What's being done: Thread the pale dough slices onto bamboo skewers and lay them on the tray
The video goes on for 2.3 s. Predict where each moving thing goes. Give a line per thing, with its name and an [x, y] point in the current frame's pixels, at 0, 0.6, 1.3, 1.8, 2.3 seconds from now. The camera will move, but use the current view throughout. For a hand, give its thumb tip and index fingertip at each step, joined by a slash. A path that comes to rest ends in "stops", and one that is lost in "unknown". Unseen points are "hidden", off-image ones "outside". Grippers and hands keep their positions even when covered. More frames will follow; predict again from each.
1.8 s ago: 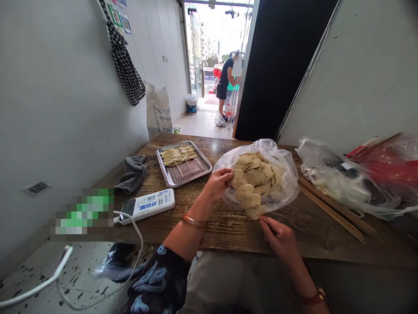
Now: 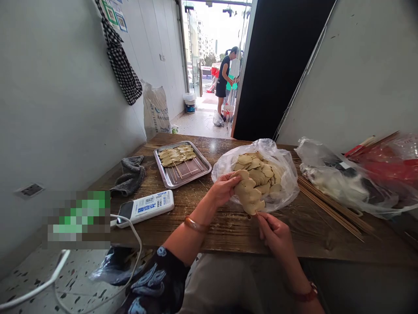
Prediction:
bamboo skewer with dough slices: [250, 195] [246, 194] [249, 183] [240, 182] [242, 184]
pale dough slice: [242, 178] [240, 179] [244, 165] [235, 165] [237, 165]
left hand: [243, 178]/[247, 176] [242, 175]/[246, 175] [238, 170]/[250, 174] [240, 173]/[247, 174] [244, 176]/[250, 178]
right hand: [258, 216]/[252, 216] [257, 216]/[251, 215] [256, 206]/[249, 205] [243, 205]/[238, 208] [246, 206]/[240, 206]

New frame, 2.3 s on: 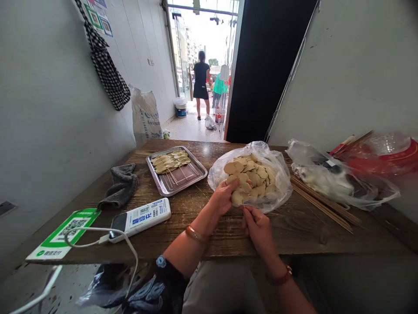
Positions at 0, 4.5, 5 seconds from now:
left hand: [242, 180]/[247, 181] [248, 186]/[246, 188] [248, 187]/[246, 187]

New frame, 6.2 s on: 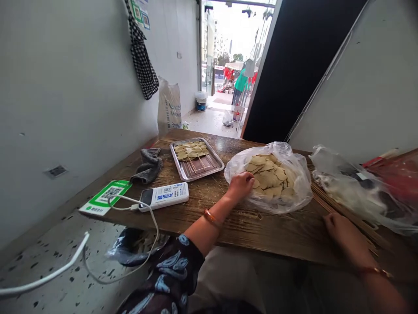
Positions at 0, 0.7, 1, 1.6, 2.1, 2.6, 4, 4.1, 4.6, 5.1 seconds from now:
bamboo skewer: hidden hidden [271, 196] [264, 196] [261, 195] [260, 193] [262, 196] [263, 197] [264, 198] [266, 199]
pale dough slice: hidden hidden [256, 184] [258, 177] [257, 176] [258, 175] [262, 180] [264, 181] [263, 184] [268, 190]
left hand: [253, 180]/[254, 179] [251, 189]/[253, 183] [255, 187]/[255, 187] [261, 181]/[260, 179] [258, 175]/[256, 175] [260, 177]/[257, 177] [262, 179]/[259, 177] [263, 180]/[260, 178] [260, 183]/[262, 183] [264, 191]/[266, 178]

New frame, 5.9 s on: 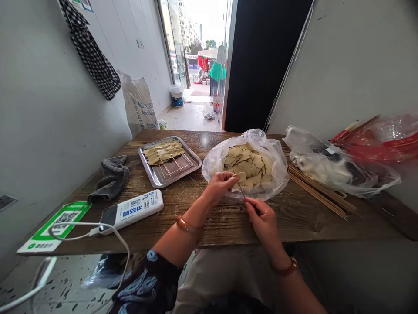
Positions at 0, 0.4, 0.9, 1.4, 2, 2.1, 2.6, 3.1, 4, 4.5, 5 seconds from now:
bamboo skewer: [242, 193] [250, 191] [253, 190] [253, 190] [237, 190] [235, 191] [235, 189] [236, 189] [235, 189] [237, 188] [240, 190]
pale dough slice: [240, 177] [248, 188] [252, 187] [251, 189] [238, 194] [237, 195] [236, 195] [237, 194] [237, 194] [238, 194] [240, 193]
pale dough slice: hidden hidden hidden hidden [226, 170] [227, 168] [228, 168] [232, 170] [229, 171] [231, 172] [236, 174]
left hand: [242, 178]/[235, 186] [241, 178]/[243, 179] [231, 181]/[232, 180] [230, 178]/[230, 181] [226, 170]/[224, 166] [226, 169]/[224, 165] [226, 168]/[223, 166] [232, 173]/[231, 171] [227, 169]/[224, 170] [230, 171]/[227, 171] [236, 178]/[232, 177]
right hand: [247, 203]/[242, 200] [252, 200]/[247, 197] [255, 200]/[251, 197] [254, 201]/[250, 197] [244, 206]/[240, 204] [243, 207]/[238, 205] [243, 206]/[238, 205] [244, 204]/[238, 203] [243, 206]/[238, 203] [244, 205]/[239, 203] [246, 203]/[241, 203]

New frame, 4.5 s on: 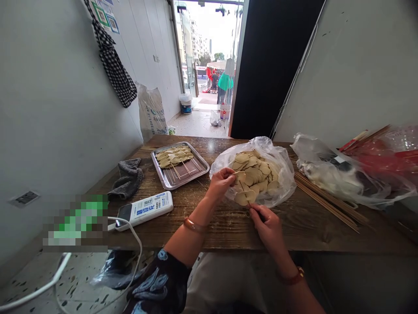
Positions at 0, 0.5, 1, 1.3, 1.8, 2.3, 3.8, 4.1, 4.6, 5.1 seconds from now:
bamboo skewer: [244, 193] [248, 195] [249, 196] [250, 197] [253, 198] [269, 197] [258, 199] [251, 200] stops
pale dough slice: [246, 198] [248, 197] [249, 196] [248, 196] [252, 200] [269, 201] [257, 204] [252, 207] stops
pale dough slice: [239, 176] [244, 179] [248, 184] [248, 182] [255, 188] [268, 190] [256, 194] [250, 196] stops
left hand: [239, 176]/[236, 175] [244, 182]/[240, 182] [246, 183]/[247, 184] [247, 182]/[246, 184] [253, 188]/[252, 190] [237, 177]/[239, 177] [239, 176]/[238, 173] [238, 175]/[235, 174] [237, 175]/[235, 174] [240, 179]/[239, 178]
right hand: [251, 209]/[246, 208] [253, 208]/[248, 208] [253, 209]/[249, 208] [254, 208]/[249, 207] [256, 207]/[252, 209] [271, 209]/[266, 209] [263, 213]/[259, 213] [258, 215]/[254, 217] stops

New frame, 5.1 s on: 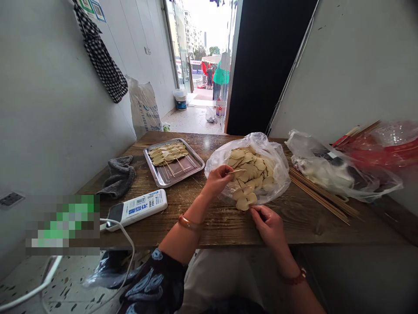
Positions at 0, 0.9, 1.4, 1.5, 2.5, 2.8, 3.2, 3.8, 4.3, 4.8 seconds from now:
bamboo skewer: [245, 195] [243, 196] [244, 196] [244, 195] [247, 195] [246, 193] [248, 194] [267, 188] [264, 188] [253, 191]
pale dough slice: [246, 202] [245, 203] [246, 202] [246, 202] [247, 201] [246, 199] [248, 200] [266, 195] [264, 195] [254, 199]
pale dough slice: [244, 193] [243, 195] [244, 193] [243, 192] [246, 191] [245, 189] [247, 192] [266, 187] [263, 187] [253, 191]
pale dough slice: [238, 172] [235, 174] [237, 175] [237, 175] [244, 178] [241, 177] [245, 181] [265, 177] [263, 177] [252, 181]
left hand: [235, 175]/[234, 175] [233, 173]/[231, 173] [236, 175]/[233, 174] [236, 175]/[233, 175] [244, 180]/[242, 180] [240, 178]/[240, 179] [248, 183]/[245, 185] [233, 176]/[236, 176] [234, 182]/[234, 180] [232, 172]/[228, 170]
right hand: [252, 209]/[248, 212] [252, 212]/[247, 211] [252, 210]/[248, 211] [253, 210]/[248, 211] [254, 209]/[249, 209] [253, 210]/[248, 208] [254, 208]/[250, 209] [268, 205]/[264, 205] [267, 205]/[261, 204] [259, 208]/[254, 208]

